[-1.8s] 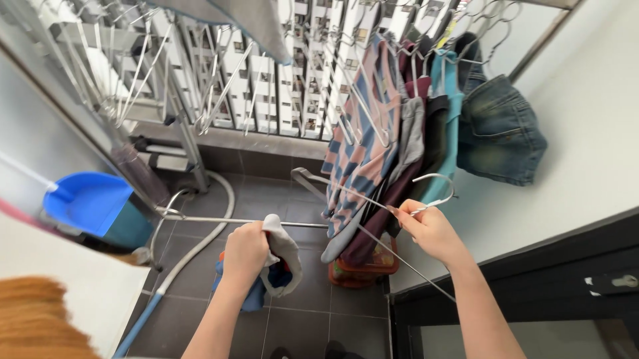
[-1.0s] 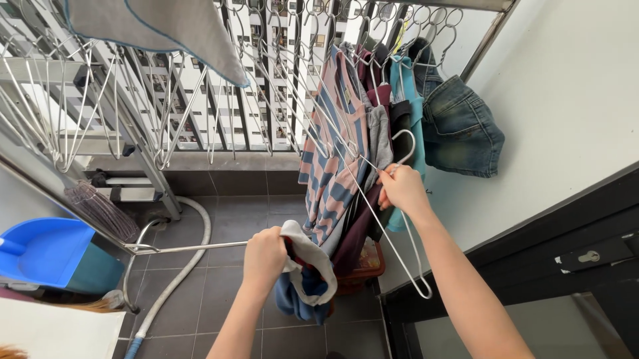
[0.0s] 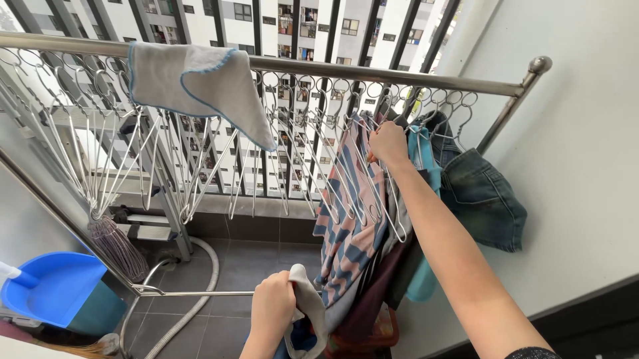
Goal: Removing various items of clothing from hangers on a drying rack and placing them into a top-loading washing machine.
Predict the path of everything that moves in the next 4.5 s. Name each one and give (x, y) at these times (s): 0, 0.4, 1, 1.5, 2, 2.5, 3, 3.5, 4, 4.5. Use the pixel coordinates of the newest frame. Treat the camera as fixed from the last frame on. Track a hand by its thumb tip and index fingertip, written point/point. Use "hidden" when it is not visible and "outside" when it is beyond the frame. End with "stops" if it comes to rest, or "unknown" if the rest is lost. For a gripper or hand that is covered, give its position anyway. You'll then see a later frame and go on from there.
blue polo shirt with grey collar: (305, 321) (303, 318) (290, 337) outside outside outside outside outside outside outside
metal wire hanger: (379, 172) (377, 163) (352, 178) (352, 178) (352, 178) hidden hidden hidden hidden hidden
left hand: (282, 282)/(283, 296) (276, 287)/(277, 299) (265, 287)/(271, 292) (230, 322)/(242, 322) outside outside outside outside outside outside
right hand: (372, 131)/(373, 153) (373, 133)/(372, 144) (363, 167)/(368, 156) outside/(260, 312) (236, 327)/(238, 319) (161, 330)/(160, 327) (165, 254)/(170, 249) outside outside outside

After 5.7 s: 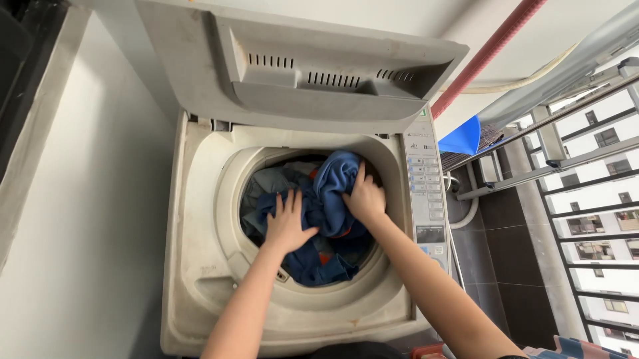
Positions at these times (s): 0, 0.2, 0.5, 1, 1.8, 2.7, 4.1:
left hand: (317, 229)/(300, 191) (319, 222)/(307, 188) (316, 215)/(305, 184) (312, 213)/(305, 183) (317, 211)/(306, 181) (421, 235)/(419, 216) outside
right hand: (344, 196)/(363, 164) (356, 206)/(366, 190) (354, 198)/(365, 183) (323, 190)/(337, 176) (322, 178)/(336, 171) (476, 245)/(465, 229) outside

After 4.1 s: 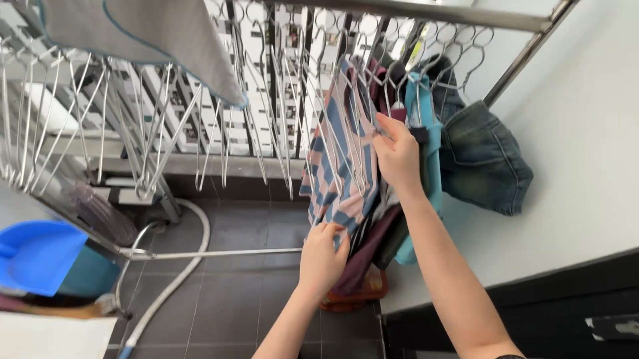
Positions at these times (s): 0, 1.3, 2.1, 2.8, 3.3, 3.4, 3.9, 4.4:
pink and blue striped shirt: (341, 160) (361, 176) (377, 249) (375, 294) (362, 285) (361, 285) (348, 280) (319, 280)
metal wire hanger: (367, 100) (380, 103) (398, 197) (395, 245) (391, 247) (397, 246) (437, 239) (453, 212)
left hand: (346, 236)/(343, 232) (341, 210)/(341, 210) (343, 219)/(344, 218) (348, 239)/(342, 217) (323, 240)/(322, 247) (316, 237)/(314, 242) (276, 224)/(280, 233) (309, 227)/(310, 235)
right hand: (374, 135)/(378, 118) (388, 106)/(377, 112) (415, 201)/(403, 200) (416, 257)/(408, 263) (393, 244)/(408, 260) (398, 241)/(412, 259) (431, 238)/(428, 256) (469, 191)/(456, 216)

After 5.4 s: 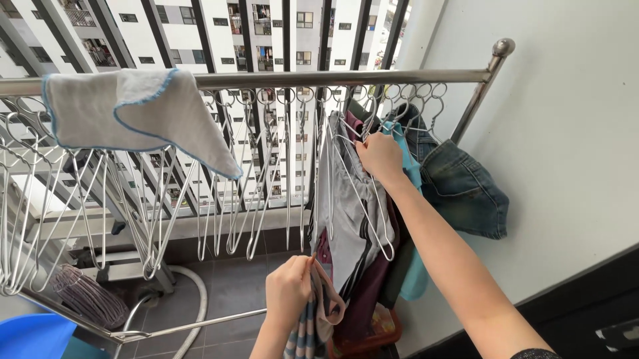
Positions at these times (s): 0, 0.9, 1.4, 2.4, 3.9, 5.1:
pink and blue striped shirt: (318, 311) (307, 301) (313, 336) outside hidden outside
metal wire hanger: (364, 179) (365, 180) (358, 199) hidden hidden hidden
left hand: (309, 260)/(307, 270) (304, 252)/(303, 261) (297, 290)/(302, 300) outside unknown
right hand: (358, 141)/(372, 157) (353, 146)/(363, 158) (323, 357)/(317, 300) outside outside outside

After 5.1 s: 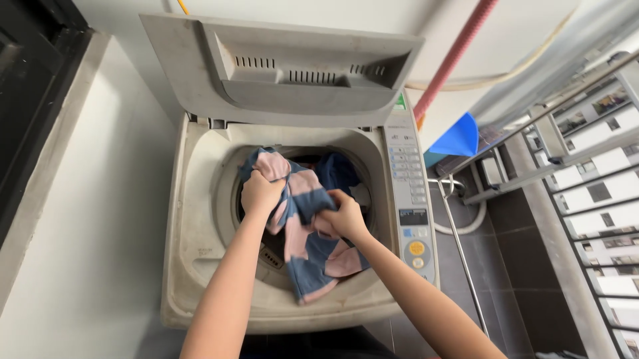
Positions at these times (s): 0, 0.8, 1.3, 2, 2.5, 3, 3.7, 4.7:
pink and blue striped shirt: (305, 219) (299, 207) (298, 210) (296, 212) (288, 216) (282, 213) (289, 216) (284, 213)
left hand: (284, 181)/(265, 180) (286, 201)/(287, 171) (288, 200)/(288, 173) (302, 189)/(276, 164) (287, 198)/(275, 174) (281, 200)/(272, 191) (288, 200)/(270, 182) (282, 196)/(269, 182)
right hand: (321, 212)/(323, 195) (294, 234)/(297, 189) (292, 236)/(296, 189) (294, 254)/(283, 221) (296, 259)/(276, 239) (293, 265)/(276, 252) (298, 211)/(310, 170) (292, 206)/(302, 174)

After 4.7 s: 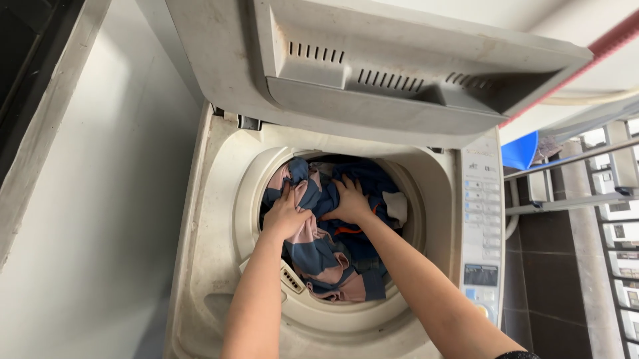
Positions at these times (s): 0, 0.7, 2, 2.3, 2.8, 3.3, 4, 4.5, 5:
left hand: (311, 213)/(295, 189) (367, 226)/(347, 204) outside outside outside outside outside outside outside
right hand: (319, 220)/(334, 180) (453, 303)/(454, 275) outside outside outside outside outside outside outside

